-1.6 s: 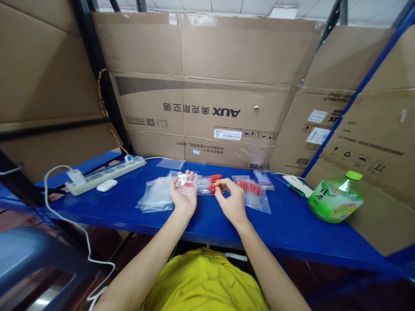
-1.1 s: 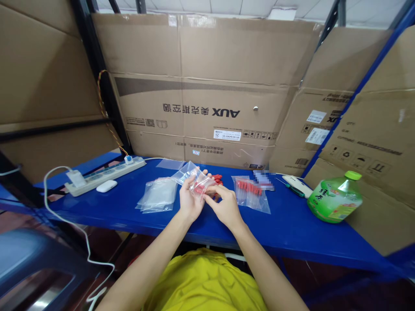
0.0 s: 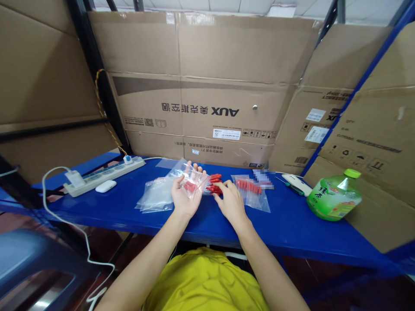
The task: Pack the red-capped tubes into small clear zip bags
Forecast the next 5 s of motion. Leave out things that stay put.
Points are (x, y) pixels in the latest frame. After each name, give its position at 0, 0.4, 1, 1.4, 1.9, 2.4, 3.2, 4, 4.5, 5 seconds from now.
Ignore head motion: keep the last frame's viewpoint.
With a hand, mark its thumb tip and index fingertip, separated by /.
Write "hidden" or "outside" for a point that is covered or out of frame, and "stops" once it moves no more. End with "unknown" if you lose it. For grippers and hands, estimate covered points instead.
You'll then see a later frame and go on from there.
clear zip bag: (189, 179) (194, 179) (187, 182) (185, 182) (192, 178) (195, 179) (197, 179) (189, 182) stops
red-capped tube: hidden hidden (210, 184) (219, 180) (207, 184) (203, 185) (200, 185) hidden hidden hidden
left hand: (187, 176)/(188, 162) (190, 175)/(192, 161) (183, 176)/(183, 171) (181, 177)/(181, 172) (192, 176)/(194, 162) (196, 177)/(200, 164) (203, 180)/(208, 167) (188, 179)/(187, 170) (188, 179)/(187, 169) (185, 179)/(183, 169)
right hand: (216, 194)/(214, 186) (215, 191)/(211, 189) (215, 186)/(212, 186) (228, 185)/(225, 183) (214, 189)/(210, 186) (209, 191)/(207, 192) (210, 190)/(206, 190) (221, 191)/(217, 183) (219, 187)/(216, 187) (228, 184)/(226, 181)

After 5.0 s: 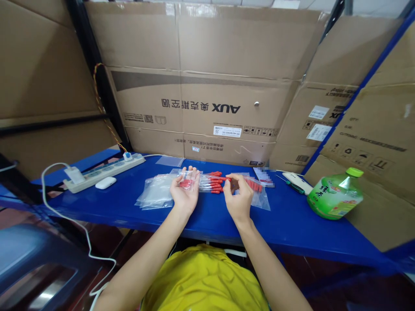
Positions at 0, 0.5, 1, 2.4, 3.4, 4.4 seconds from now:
clear zip bag: (186, 180) (197, 177) (196, 177) (187, 179) (198, 178) (204, 179)
red-capped tube: (217, 178) (207, 181) (200, 180) hidden hidden hidden
red-capped tube: hidden hidden hidden (216, 177) (207, 179) hidden
left hand: (185, 176)/(183, 166) (202, 178)/(206, 164) (202, 179)/(206, 166) (186, 178)/(185, 166) (205, 182)/(209, 166) (202, 176)/(216, 169)
right hand: (229, 181)/(226, 179) (214, 185)/(212, 187) (214, 187)/(209, 186) (231, 179)/(226, 176) (218, 183)/(215, 183) (219, 189)/(211, 179)

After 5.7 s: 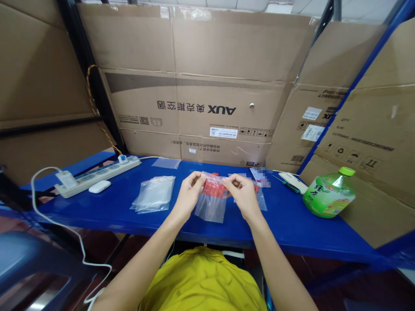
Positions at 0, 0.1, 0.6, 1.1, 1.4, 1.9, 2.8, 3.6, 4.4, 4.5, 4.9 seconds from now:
clear zip bag: (211, 197) (212, 196) (215, 198) (215, 199) (214, 200) (214, 199) (213, 197) (212, 193) (232, 194) (237, 190) (243, 189)
left hand: (209, 174)/(207, 181) (211, 176)/(210, 182) (216, 179)/(215, 183) (219, 184)/(217, 186) (218, 183)/(216, 186) (218, 184)/(215, 186) (216, 183)/(215, 187) (213, 180)/(212, 182) (195, 166)/(200, 170) (182, 162)/(187, 164) (155, 168)/(152, 166)
right hand: (221, 179)/(224, 186) (217, 184)/(219, 184) (218, 184)/(219, 189) (218, 186)/(218, 189) (217, 185)/(217, 190) (217, 186)/(216, 190) (216, 186)/(216, 188) (219, 181)/(218, 185) (237, 174)/(237, 178) (241, 172)/(242, 177) (251, 175)/(251, 177)

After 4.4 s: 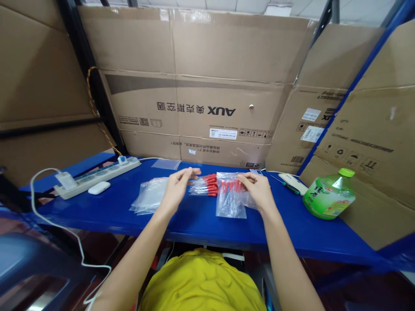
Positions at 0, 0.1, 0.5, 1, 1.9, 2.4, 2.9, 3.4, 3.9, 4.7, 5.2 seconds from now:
clear zip bag: (231, 195) (236, 192) (242, 190) stops
clear zip bag: hidden hidden (156, 194) (156, 194) (190, 180) (185, 170) (194, 169) (198, 174) (199, 167) (178, 173) (180, 174)
left hand: (194, 167)/(199, 171) (181, 163)/(187, 166) (154, 169)/(151, 167) (152, 181)/(152, 177) (185, 167)/(183, 165) (191, 171)/(190, 179) (195, 175)/(193, 181) (191, 175)/(189, 180) (192, 176)/(191, 180) (182, 167)/(183, 165) (183, 167)/(187, 167)
right hand: (236, 175)/(236, 179) (240, 173)/(242, 178) (250, 176)/(250, 178) (207, 166)/(204, 166) (200, 169)/(199, 171) (190, 178)/(192, 179) (196, 177)/(198, 181) (205, 173)/(208, 177) (210, 173)/(210, 173) (194, 175)/(190, 178) (192, 180)/(188, 180)

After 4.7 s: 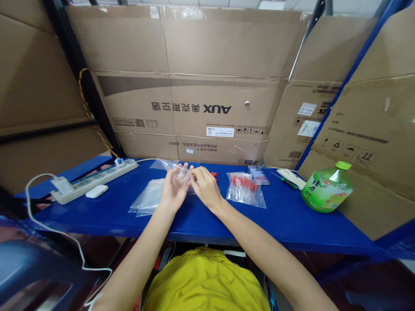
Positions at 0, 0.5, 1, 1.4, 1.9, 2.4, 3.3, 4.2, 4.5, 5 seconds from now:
clear zip bag: (176, 173) (178, 174) (169, 175) (166, 177) (170, 176) (174, 175) (179, 176) (174, 176) stops
red-capped tube: hidden hidden (206, 176) (204, 168) (186, 179) (185, 180) (182, 181) (175, 180) (170, 182) hidden
left hand: (180, 167)/(181, 164) (180, 167)/(185, 167) (167, 168)/(171, 168) (159, 168)/(165, 166) (167, 168)/(170, 168) (175, 167)/(179, 165) (182, 170)/(185, 165) (172, 169)/(176, 164) (170, 169)/(172, 159) (177, 172)/(175, 159)
right hand: (192, 175)/(188, 177) (190, 179)/(187, 179) (214, 176)/(214, 175) (213, 169)/(213, 169) (191, 183)/(191, 182) (187, 184)/(185, 182) (187, 183)/(185, 184) (195, 181)/(188, 178) (220, 169)/(217, 165) (218, 168)/(215, 166)

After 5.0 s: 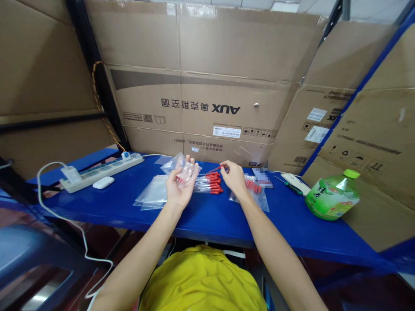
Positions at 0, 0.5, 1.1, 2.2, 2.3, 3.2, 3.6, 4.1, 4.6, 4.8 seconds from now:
red-capped tube: (215, 169) (198, 175) (188, 178) hidden hidden hidden hidden hidden hidden hidden
red-capped tube: hidden hidden hidden (206, 176) (206, 175) (192, 180) (188, 178) (186, 177) hidden hidden
left hand: (184, 169)/(182, 156) (176, 169)/(175, 162) (188, 172)/(189, 159) (182, 171)/(180, 160) (180, 170)/(180, 161) (187, 171)/(185, 159) (190, 172)/(187, 159) (187, 172)/(187, 158) (186, 171)/(180, 155) (186, 170)/(182, 153)
right hand: (224, 168)/(220, 166) (208, 178)/(203, 177) (193, 181)/(191, 183) (217, 176)/(214, 173) (218, 173)/(215, 171) (195, 181)/(196, 182) (195, 181)/(190, 182) (196, 182)/(190, 181) (214, 184)/(216, 182) (216, 190)/(216, 184)

